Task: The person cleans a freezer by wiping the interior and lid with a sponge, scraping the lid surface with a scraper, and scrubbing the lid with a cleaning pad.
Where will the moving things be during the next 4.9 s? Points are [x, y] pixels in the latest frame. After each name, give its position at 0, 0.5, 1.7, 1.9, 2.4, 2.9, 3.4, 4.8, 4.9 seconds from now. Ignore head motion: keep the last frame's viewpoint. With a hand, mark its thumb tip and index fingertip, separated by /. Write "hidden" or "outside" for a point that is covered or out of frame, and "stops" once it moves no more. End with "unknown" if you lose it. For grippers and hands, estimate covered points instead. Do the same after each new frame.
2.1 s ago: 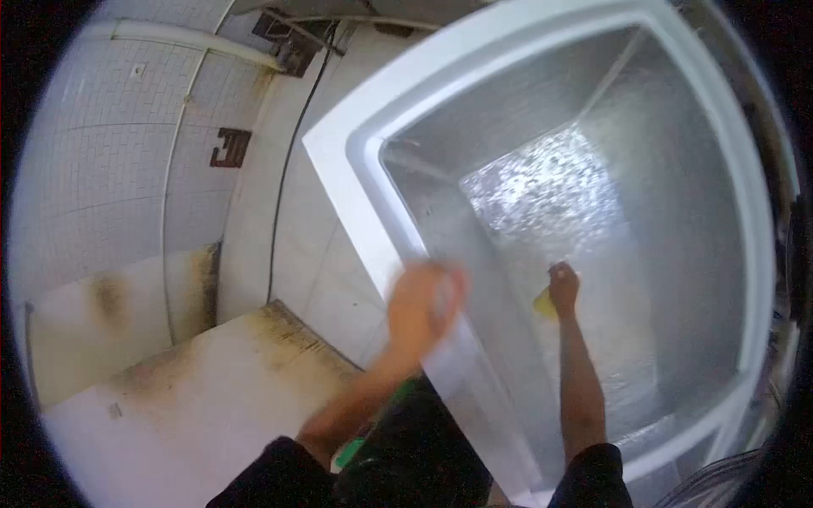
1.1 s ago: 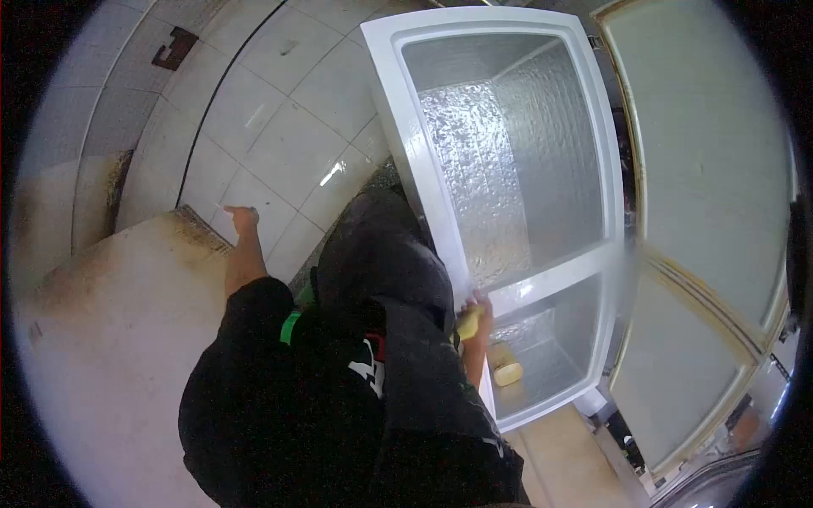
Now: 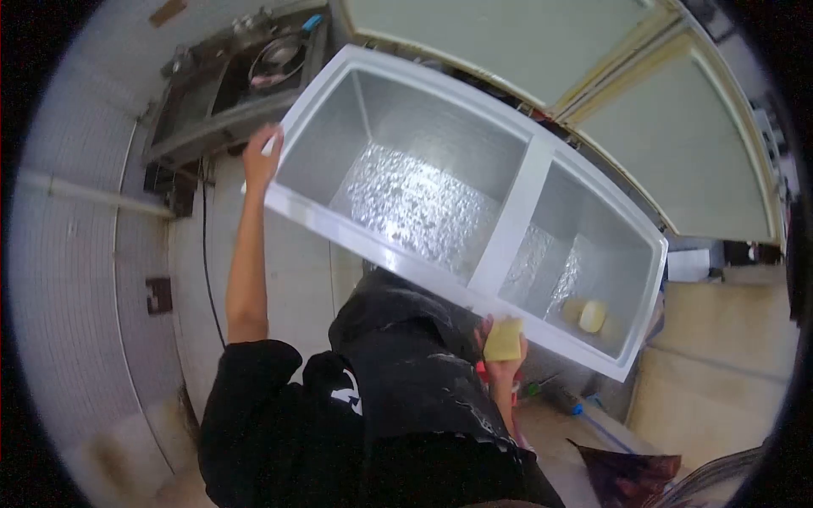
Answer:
yellow sponge: [503, 340] [474, 330] outside outside outside outside outside outside outside
large white freezer lid: [508, 32] outside [466, 23] [454, 21] [441, 16] [442, 18] [435, 18] [415, 24] [414, 18]
left hand: [282, 138]/[279, 131] outside outside outside outside outside outside outside outside
right hand: [522, 332]/[510, 317] [491, 331]/[485, 314] outside outside outside outside outside outside outside

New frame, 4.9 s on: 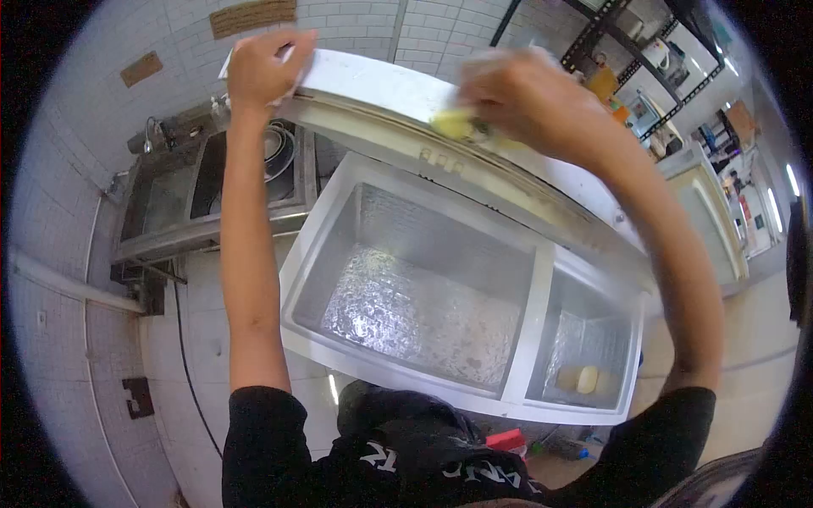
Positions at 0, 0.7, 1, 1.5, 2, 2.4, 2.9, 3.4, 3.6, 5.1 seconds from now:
yellow sponge: [453, 124] [375, 105] [249, 55] [536, 338] [500, 374] [464, 392] [508, 405] hidden hidden hidden
large white freezer lid: [470, 165] [459, 158] [487, 155] [425, 262] [438, 299] [446, 298] [454, 305] stops
left hand: [319, 37]/[307, 46] [230, 25]/[262, 36] [209, 42]/[243, 42] [179, 225]/[201, 206] [223, 287]/[231, 299] [264, 307]/[253, 313] [273, 292]/[261, 286] [442, 356]/[449, 339] [490, 393]/[500, 377] unknown
right hand: [474, 105]/[464, 98] [370, 99]/[365, 92] [263, 55]/[257, 42] [539, 352]/[539, 336] [506, 373]/[510, 368] [474, 391]/[477, 388] [533, 405]/[523, 397] [586, 430]/[579, 424] [553, 491]/[551, 490] unknown

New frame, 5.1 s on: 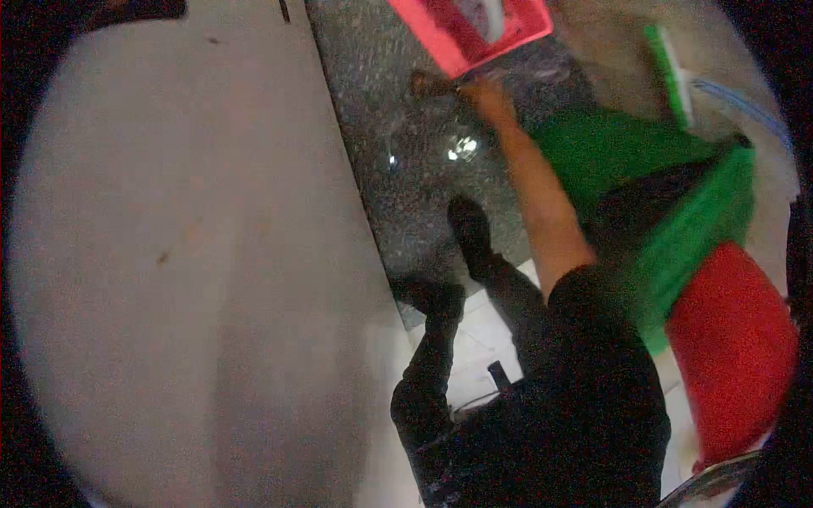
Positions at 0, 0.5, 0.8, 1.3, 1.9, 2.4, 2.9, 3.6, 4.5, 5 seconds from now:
metal scraper with yellow handle: hidden [449, 167] [447, 159] [465, 290] outside outside outside outside outside outside

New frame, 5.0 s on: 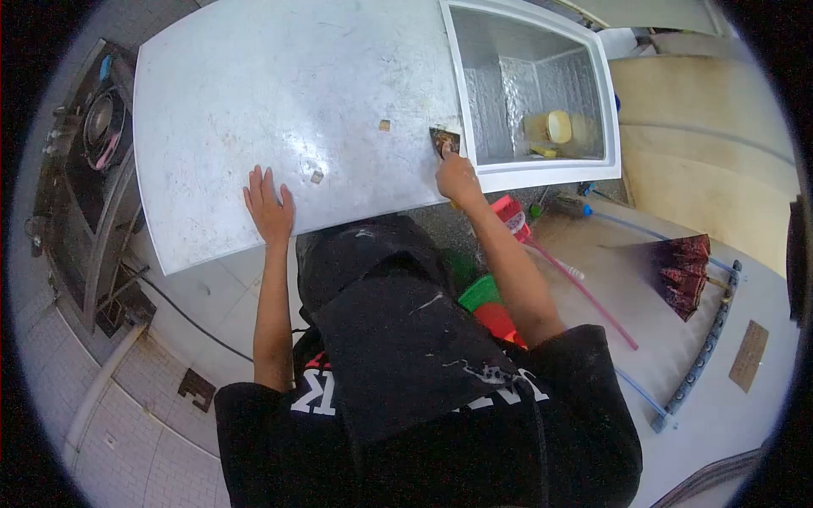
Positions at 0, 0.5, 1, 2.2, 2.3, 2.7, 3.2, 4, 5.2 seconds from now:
metal scraper with yellow handle: [446, 146] [445, 145] [442, 139] [453, 139] [454, 150] [454, 153] [454, 151] [451, 142] [391, 142]
right hand: [442, 166]/[448, 149] [445, 165]/[446, 152] [441, 162]/[444, 146] [457, 164]/[449, 181] [460, 171]/[455, 190] [464, 168]/[459, 187] [461, 173]/[456, 191] [461, 162]/[457, 180] [400, 160]/[402, 185]

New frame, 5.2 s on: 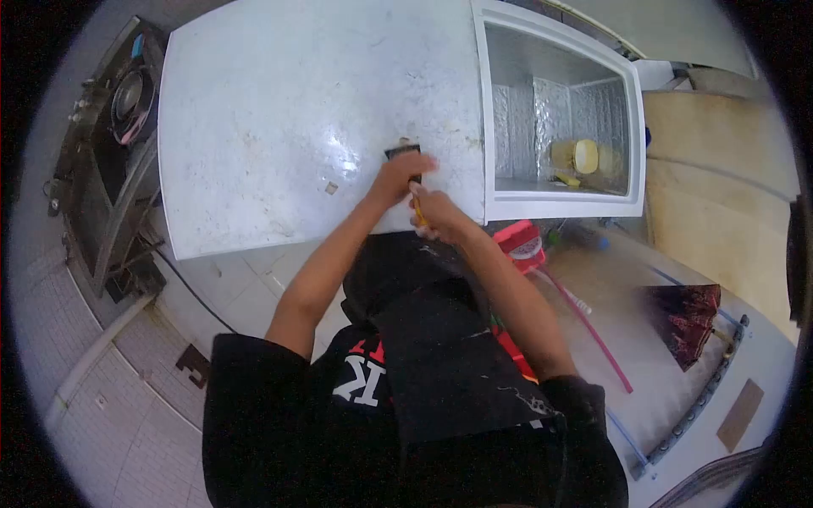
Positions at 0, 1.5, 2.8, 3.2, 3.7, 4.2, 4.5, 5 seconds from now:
metal scraper with yellow handle: [406, 164] [396, 150] [401, 158] [401, 132] [435, 9] outside outside outside
left hand: [421, 178]/[434, 167] [410, 164]/[421, 160] [415, 170]/[427, 164] [416, 146]/[428, 142] [425, 31]/[435, 2] [429, 0]/outside outside [434, 22]/[427, 2]
right hand: [412, 184]/[412, 209] [396, 165]/[389, 186] [403, 177]/[398, 199] [402, 158]/[400, 179] [435, 16]/[436, 32] outside/[436, 5] outside outside/[447, 8]

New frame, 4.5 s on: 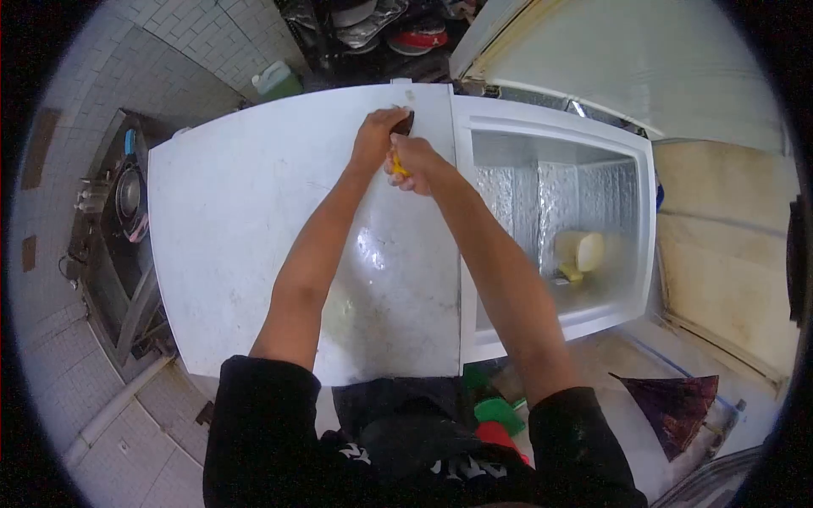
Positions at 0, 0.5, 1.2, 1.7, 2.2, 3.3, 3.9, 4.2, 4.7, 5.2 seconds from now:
metal scraper with yellow handle: [401, 127] [421, 117] [412, 116] [411, 105] [399, 92] [317, 371] [315, 377] [316, 378] [315, 373] [316, 369]
left hand: [398, 131]/[408, 113] [399, 182]/[390, 153] [401, 208]/[386, 177] unknown
right hand: [392, 134]/[388, 154] [421, 131]/[416, 153] [417, 134]/[421, 111] [419, 118]/[421, 99] [405, 112]/[409, 107] [328, 387]/[323, 365] [323, 393]/[324, 377] [326, 395]/[329, 381] [323, 391]/[325, 380] [331, 386]/[328, 372]

